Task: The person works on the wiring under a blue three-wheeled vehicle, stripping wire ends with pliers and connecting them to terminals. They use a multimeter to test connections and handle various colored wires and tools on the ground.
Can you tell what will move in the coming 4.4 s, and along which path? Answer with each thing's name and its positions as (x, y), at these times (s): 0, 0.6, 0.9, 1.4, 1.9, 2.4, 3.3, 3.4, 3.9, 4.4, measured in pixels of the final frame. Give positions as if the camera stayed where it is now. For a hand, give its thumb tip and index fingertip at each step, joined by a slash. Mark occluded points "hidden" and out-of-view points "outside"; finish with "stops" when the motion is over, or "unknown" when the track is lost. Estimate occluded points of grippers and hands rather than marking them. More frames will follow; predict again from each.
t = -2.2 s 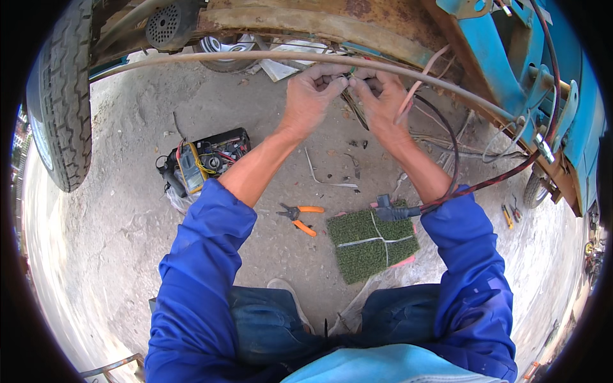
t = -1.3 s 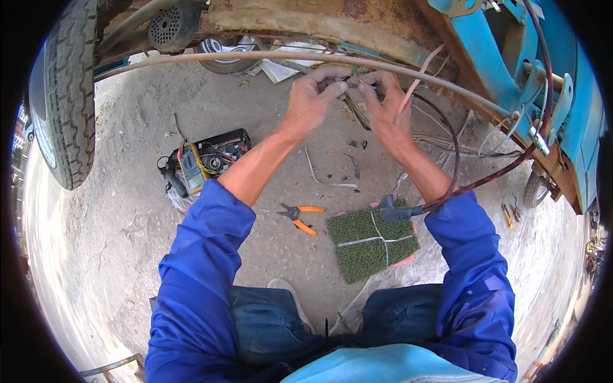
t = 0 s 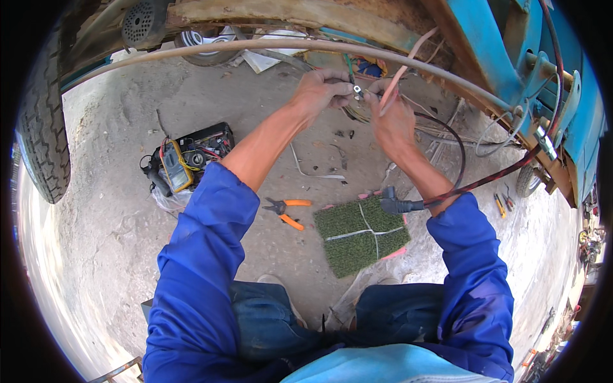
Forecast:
black cable with ring terminal: (448, 128) (445, 131) (446, 134) (446, 132) (438, 126) (435, 130) (444, 131) (445, 132) (448, 131) (438, 124)
green wire: (350, 65) (350, 64) (350, 64) (347, 62) (345, 59) (346, 56) (340, 58) (340, 59) (330, 58) (331, 62)
left hand: (349, 87)/(348, 81) (350, 85)/(349, 79) (350, 84)/(351, 79) (346, 82)/(346, 77) (345, 82)/(346, 79) (348, 71)/(350, 76) (346, 76)/(349, 75) (346, 76)/(349, 75) (333, 74)/(339, 71) (333, 79)/(337, 77)

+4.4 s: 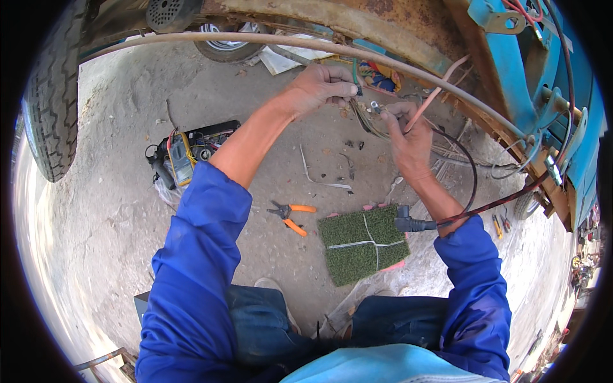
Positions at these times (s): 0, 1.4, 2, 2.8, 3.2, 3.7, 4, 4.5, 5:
black cable with ring terminal: (460, 146) (461, 145) (462, 146) (447, 147) stops
left hand: (356, 90)/(359, 88) (364, 91)/(365, 92) (367, 93)/(364, 95) (368, 90)/(367, 94) (361, 139)/(352, 137) (355, 156)/(346, 149) (347, 166)/(341, 163) (329, 187)/(323, 191) (296, 169)/(291, 176)
right hand: (383, 115)/(394, 112) (388, 118)/(395, 114) (387, 118)/(394, 115) (387, 127)/(394, 122) (367, 152)/(373, 148) (358, 161)/(363, 157) (354, 172)/(358, 168) (345, 188)/(349, 184) (356, 207)/(357, 200)

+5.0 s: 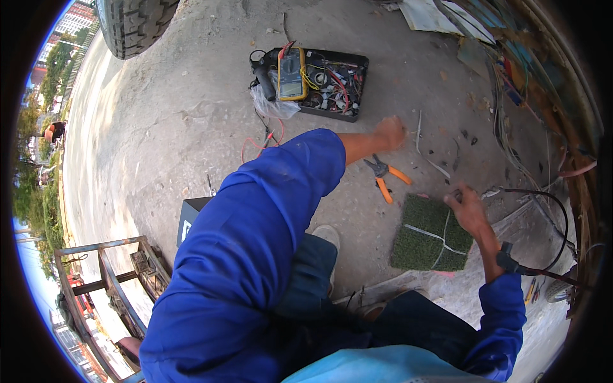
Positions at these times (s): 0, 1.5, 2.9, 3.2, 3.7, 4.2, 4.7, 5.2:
yellow multimeter: (291, 74) (292, 69) (282, 67) (278, 63) (279, 60) (298, 68) (309, 75) (317, 74)
clear plastic bag: (273, 105) (273, 105) (273, 105) (273, 105) (273, 105) (273, 105) (273, 105) (288, 95)
left hand: (406, 132)/(397, 136) (318, 81)/(288, 52) (289, 50)/(271, 47) (284, 48)/(273, 44) (286, 46)/(270, 41) (315, 59)/(282, 46) (337, 82)/(302, 57) (288, 85)/(259, 79)

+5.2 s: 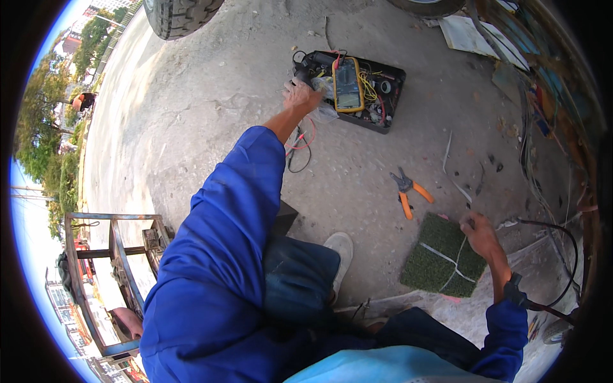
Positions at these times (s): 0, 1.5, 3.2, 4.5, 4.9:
clear plastic bag: (324, 98) (333, 98) hidden hidden (366, 110)
black handheld power tool: (304, 75) (332, 76) stops
bundle of multicolored wires: (527, 151) (527, 151) (534, 167) stops
left hand: (325, 89)/(296, 79) (361, 127)/(350, 105) (535, 118)/(545, 117) (516, 109)/(524, 106) (537, 121)/(538, 113)
right hand: (464, 227)/(464, 223) (456, 220)/(457, 217) (481, 246)/(482, 244) (460, 249)/(461, 242) (478, 250)/(479, 248)

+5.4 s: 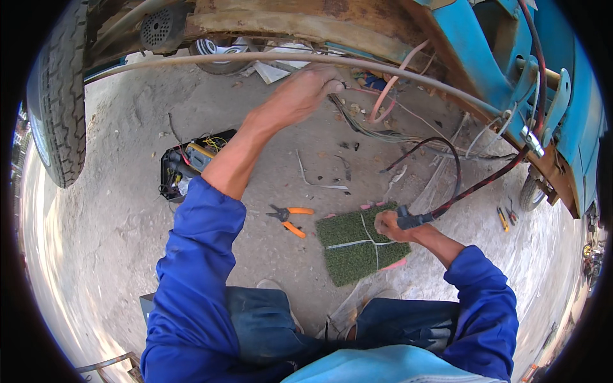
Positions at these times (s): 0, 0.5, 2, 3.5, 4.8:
left hand: (342, 87)/(332, 84) (341, 88)/(334, 85) (325, 105)/(337, 99) (327, 89)/(332, 90) (319, 109)/(317, 103)
right hand: (378, 229)/(380, 228) (376, 227)/(377, 226) (340, 110)/(328, 111) (336, 117)/(333, 115) (343, 172)/(343, 170)

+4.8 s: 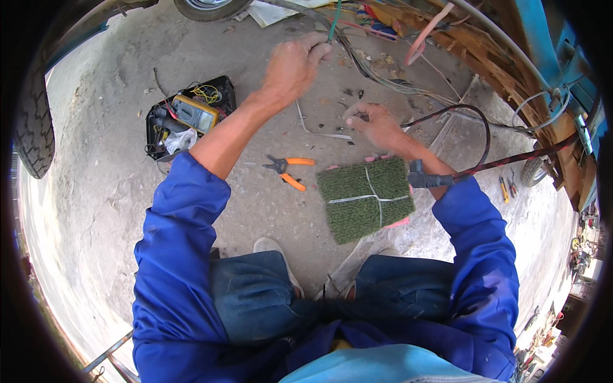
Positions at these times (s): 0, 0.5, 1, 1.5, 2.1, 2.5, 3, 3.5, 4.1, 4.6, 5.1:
black cable with ring terminal: (476, 110) (476, 110) (476, 110) (476, 110) (476, 110) (476, 110) (476, 110) (473, 104) (467, 92) (466, 92) (476, 96)
green wire: (336, 19) (335, 14) (335, 26) (343, 21) (353, 16) (360, 13) (360, 13) (360, 13) hidden hidden hidden
left hand: (327, 49)/(323, 44) (323, 45)/(323, 43) (332, 42)/(330, 42) (329, 41)/(328, 38) (331, 37)/(334, 35) (336, 47)/(338, 44) (335, 64)/(337, 63) (335, 65)/(337, 64) (348, 90)/(345, 92) (338, 97)/(334, 98) (296, 127)/(291, 124)
right hand: (349, 121)/(349, 119) (367, 161)/(365, 156) (386, 158)/(385, 154) (379, 161)/(380, 156) (386, 164)/(381, 161) (399, 145)/(401, 145) (402, 130)/(406, 132) (401, 116)/(399, 122) (388, 114)/(382, 115) (387, 124)/(385, 130) (384, 143)/(385, 149)

